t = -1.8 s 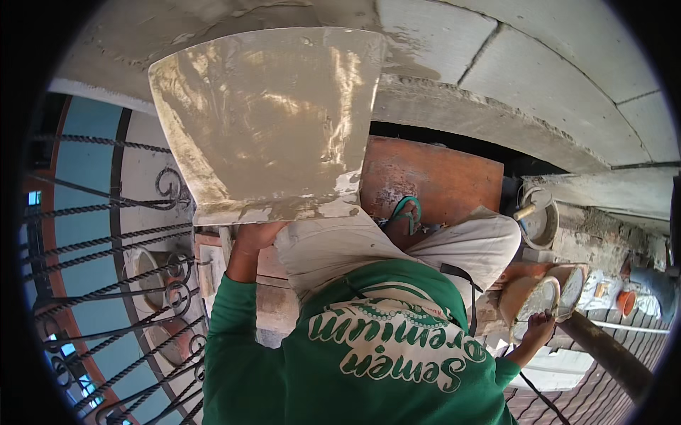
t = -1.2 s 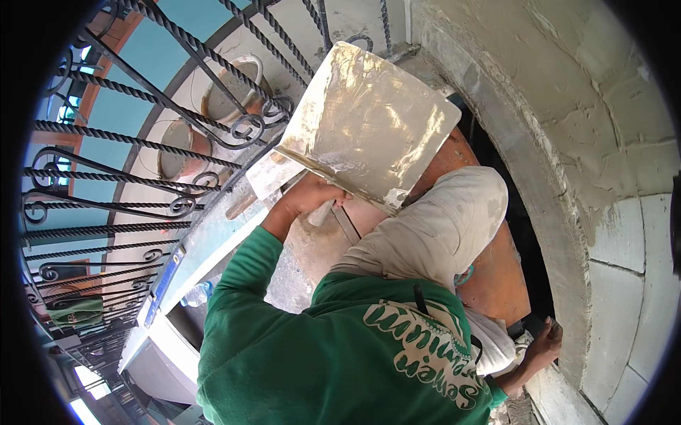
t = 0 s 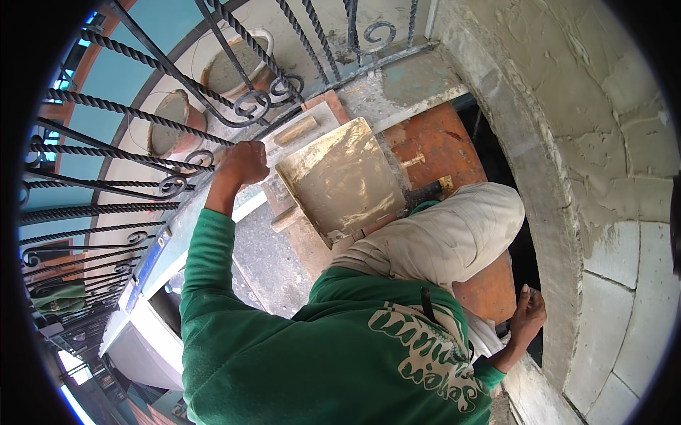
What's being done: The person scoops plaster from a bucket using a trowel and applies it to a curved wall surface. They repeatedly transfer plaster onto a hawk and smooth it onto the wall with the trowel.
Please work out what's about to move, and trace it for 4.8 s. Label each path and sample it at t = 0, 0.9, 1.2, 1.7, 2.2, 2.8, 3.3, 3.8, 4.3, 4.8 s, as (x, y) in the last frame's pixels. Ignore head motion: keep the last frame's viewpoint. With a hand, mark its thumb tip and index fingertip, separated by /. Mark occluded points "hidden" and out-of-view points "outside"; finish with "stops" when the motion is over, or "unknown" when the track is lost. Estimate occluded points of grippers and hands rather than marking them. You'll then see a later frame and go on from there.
square plastering hawk: (340, 182) (340, 182) (340, 182) (340, 182) (355, 177) (375, 144) (589, 170) (578, 352) (561, 354) (562, 353)
rectangular steel trowel with wooden handle: (294, 135) (383, 58) (636, 169) (589, 233) (594, 287) (612, 317) (547, 413) outside outside outside
left hand: (261, 167)/(257, 160) (343, 99)/(362, 62) (533, 179)/(581, 162) (345, 135)/(340, 120) (313, 215)/(309, 198) (341, 201)/(336, 191) (550, 237)/(558, 225) (559, 370)/(562, 367) (552, 369)/(552, 366) (554, 368)/(554, 364)
right hand: (528, 286)/(527, 293) (549, 253)/(554, 249) (541, 245)/(599, 187) (573, 281)/(587, 269) (569, 304)/(578, 289) (591, 322)/(595, 313) (533, 415)/(537, 413) outside outside outside

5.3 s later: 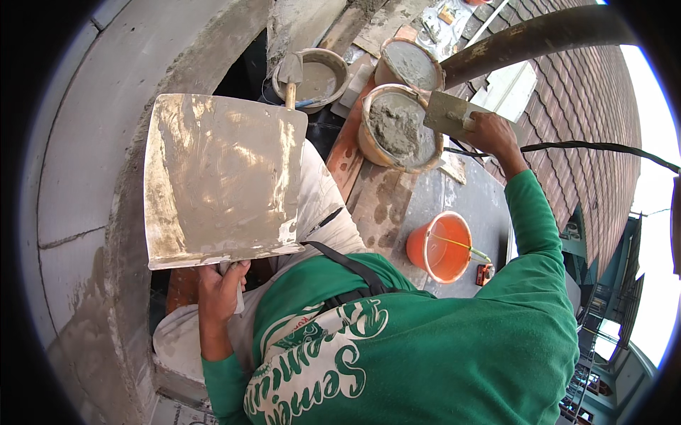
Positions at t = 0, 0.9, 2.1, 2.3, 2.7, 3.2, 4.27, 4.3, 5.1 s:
square plastering hawk: (225, 178) (213, 193) (221, 198) (232, 200) (204, 218) (206, 214) (206, 219) (206, 221) (215, 203)
rectangular steel trowel with wooden handle: (471, 123) (448, 133) (449, 110) (448, 78) (415, 110) (456, 106) (457, 128) (454, 132) (444, 142)
left hand: (242, 260)/(238, 251) (232, 267)/(229, 257) (243, 273)/(237, 264) (256, 275)/(251, 268) (224, 288)/(225, 284) (225, 281)/(224, 275) (226, 283)/(224, 276) (226, 284)/(225, 277) (234, 274)/(232, 267)
right hand: (467, 133)/(474, 124) (454, 144)/(450, 140) (465, 125)/(451, 116) (456, 88)/(455, 90) (404, 131)/(408, 131) (458, 118)/(456, 115) (460, 132)/(465, 133) (457, 133)/(463, 134) (448, 153)/(443, 146)

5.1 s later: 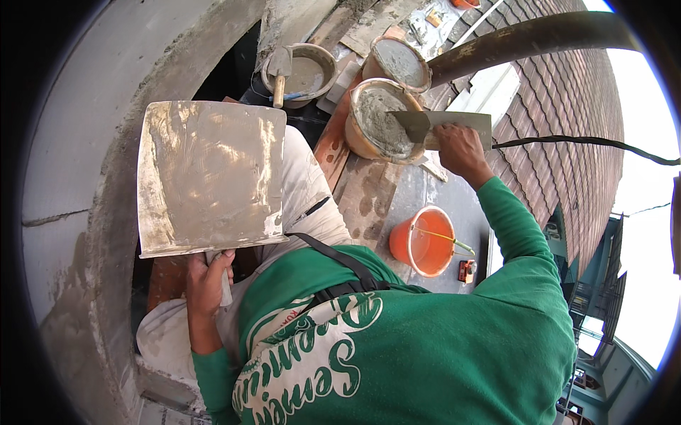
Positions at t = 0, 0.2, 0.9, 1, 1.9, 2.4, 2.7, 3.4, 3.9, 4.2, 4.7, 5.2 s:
square plastering hawk: (211, 176) (223, 170) (244, 150) (243, 148) (318, 85) (359, 92) (341, 97) (290, 105) (288, 123) (276, 125) (274, 106) (302, 104)
rectangular steel trowel with wooden handle: (442, 130) (465, 139) (411, 140) (410, 141) (427, 143) (453, 132) (427, 82) (460, 114) (441, 151) (423, 145) (427, 150) (454, 122)
left hand: (228, 252)/(225, 246) (238, 251)/(234, 239) (255, 239)/(248, 225) (255, 240)/(248, 224) (331, 156)/(317, 148) (366, 149)/(357, 150) (348, 169)/(345, 164) (301, 193)/(296, 170) (291, 214)/(288, 190) (286, 221)/(285, 204) (291, 185)/(289, 183) (310, 187)/(308, 178)
right hand: (445, 140)/(440, 134) (473, 142)/(475, 141) (409, 132)/(416, 141) (410, 134)/(417, 143) (432, 145)/(433, 141) (460, 139)/(457, 132) (425, 129)/(429, 92) (467, 124)/(470, 122) (446, 148)/(453, 152) (416, 135)/(429, 146) (435, 150)/(436, 154) (471, 134)/(460, 124)

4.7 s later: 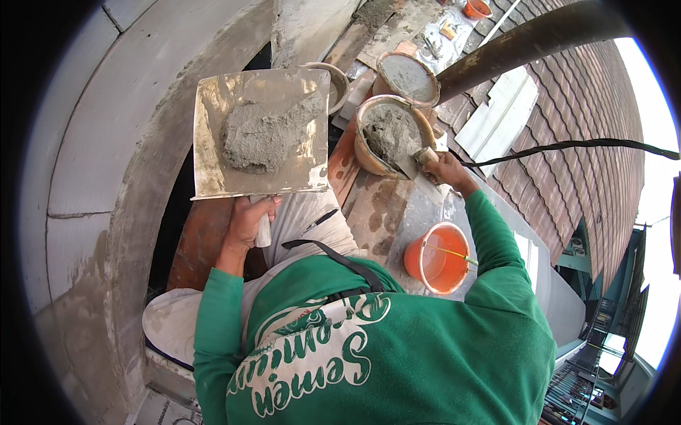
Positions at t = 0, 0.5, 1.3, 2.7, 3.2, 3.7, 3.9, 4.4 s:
square plastering hawk: (261, 133) (281, 131) (159, 318) outside outside stops
rectangular steel trowel with wooden handle: (417, 167) (429, 137) (134, 238) (156, 384) (131, 384) (121, 403) (114, 416) hidden
left hand: (275, 200)/(275, 198) (290, 202)/(289, 195) (220, 358)/(216, 355) outside outside outside stops
right hand: (424, 167)/(426, 170) (446, 148)/(437, 138) (168, 274)/(168, 241) (173, 383)/(161, 388) (151, 385)/(132, 382) (140, 405)/(122, 400) (130, 419)/(110, 410) unknown

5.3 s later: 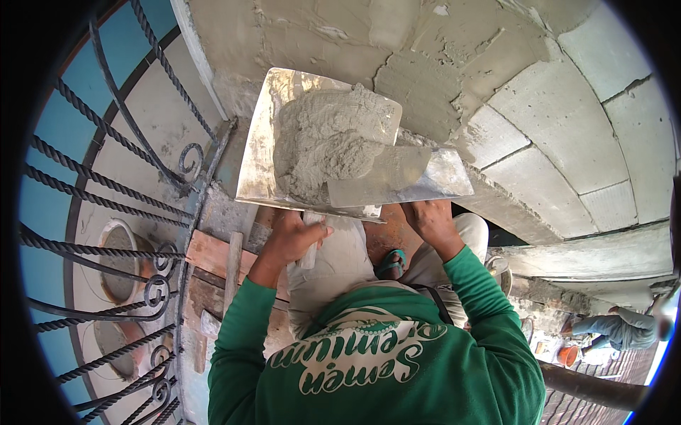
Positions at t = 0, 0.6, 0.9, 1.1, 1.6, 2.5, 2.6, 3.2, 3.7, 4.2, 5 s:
square plastering hawk: (317, 143) (298, 166) (287, 164) (284, 168) (276, 176) (289, 169) (293, 164) (326, 116) (377, 112) (386, 108) (353, 145)
rectangular steel trowel with wooden handle: (399, 175) (403, 121) (379, 95) (382, 81) (419, 26) (435, 124) (435, 129) (420, 154) (482, 128) (499, 83) outside
left hand: (328, 230)/(326, 217) (299, 242)/(299, 226) (290, 232)/(289, 216) (287, 238)/(286, 216) (281, 243)/(282, 228) (289, 234)/(290, 223) (293, 230)/(293, 221) (308, 213)/(308, 206) (354, 193)/(359, 185) (360, 198)/(364, 193) (337, 222)/(341, 212)
right hand: (404, 200)/(403, 187) (391, 156)/(404, 134) (368, 127)/(381, 101) (369, 110)/(384, 82) (424, 49)/(428, 39) (428, 150)/(441, 123) (428, 161)/(441, 131) (424, 177)/(425, 159) (474, 162)/(484, 139) (481, 118)/(500, 90) outside

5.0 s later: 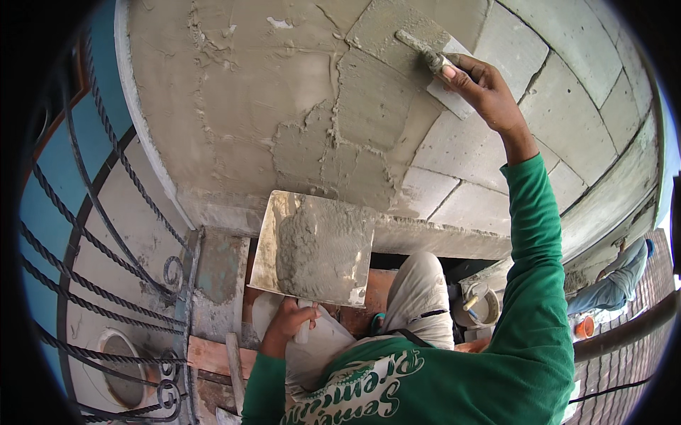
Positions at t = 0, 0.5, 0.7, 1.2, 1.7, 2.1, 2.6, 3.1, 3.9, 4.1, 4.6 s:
square plastering hawk: (313, 248) (269, 245) (273, 230) (267, 187) (224, 247) (201, 310) (211, 349) (210, 341) (231, 308) (236, 296) (326, 252)
rectangular steel trowel with wooden handle: (420, 51) (311, 250) (306, 280) (313, 257) (275, 267) (277, 236) (245, 220) (233, 192) (339, 103) (385, 105) (525, 275)
left hand: (316, 312)/(316, 303) (296, 308)/(295, 300) (294, 302)/(295, 292) (270, 287)/(265, 258) (238, 325)/(232, 297) (222, 372)/(215, 354) (241, 399)/(233, 386) (243, 391)/(237, 381) (265, 368)/(263, 358) (269, 359)/(265, 346) (331, 317)/(332, 309)
right hand: (444, 70)/(435, 62) (350, 300)/(340, 266) (330, 319)/(320, 283) (340, 271)/(324, 254) (291, 280)/(279, 262) (286, 260)/(279, 250) (242, 247)/(244, 223) (223, 217)/(235, 188) (341, 127)/(353, 118) (399, 131)/(401, 124) (525, 280)/(530, 281)

